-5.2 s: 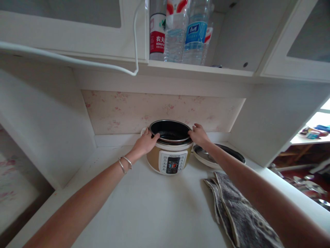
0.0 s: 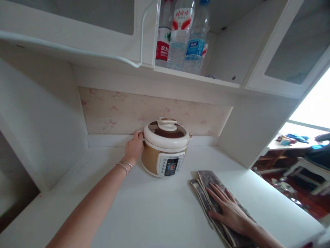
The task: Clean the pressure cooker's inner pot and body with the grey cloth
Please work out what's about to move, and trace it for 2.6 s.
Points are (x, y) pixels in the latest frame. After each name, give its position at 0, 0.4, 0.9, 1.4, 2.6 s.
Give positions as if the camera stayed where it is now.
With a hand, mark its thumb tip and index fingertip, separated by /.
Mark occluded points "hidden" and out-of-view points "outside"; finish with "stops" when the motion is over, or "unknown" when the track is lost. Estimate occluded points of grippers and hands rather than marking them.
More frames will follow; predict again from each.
grey cloth: (221, 207) (220, 200) (202, 135) (169, 121) hidden
right hand: (212, 211)/(207, 187) (212, 186)/(209, 179) (209, 122)/(208, 120) (164, 109)/(165, 110) unknown

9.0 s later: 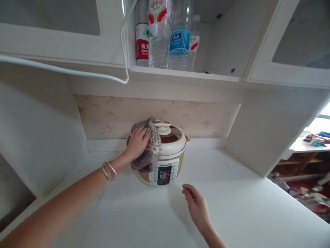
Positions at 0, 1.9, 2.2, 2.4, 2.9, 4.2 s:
grey cloth: (147, 146) (178, 176) (157, 161) (140, 171) (140, 168) (176, 185)
left hand: (150, 132)/(149, 129) (131, 180)/(136, 176) (127, 178)/(131, 173) (110, 173)/(110, 169) (95, 178)/(96, 175) (142, 159)/(143, 150)
right hand: (183, 190)/(180, 189) (170, 172)/(165, 163) (151, 171)/(150, 159) (141, 184)/(133, 177) (140, 176)/(130, 172) (176, 183)/(175, 176)

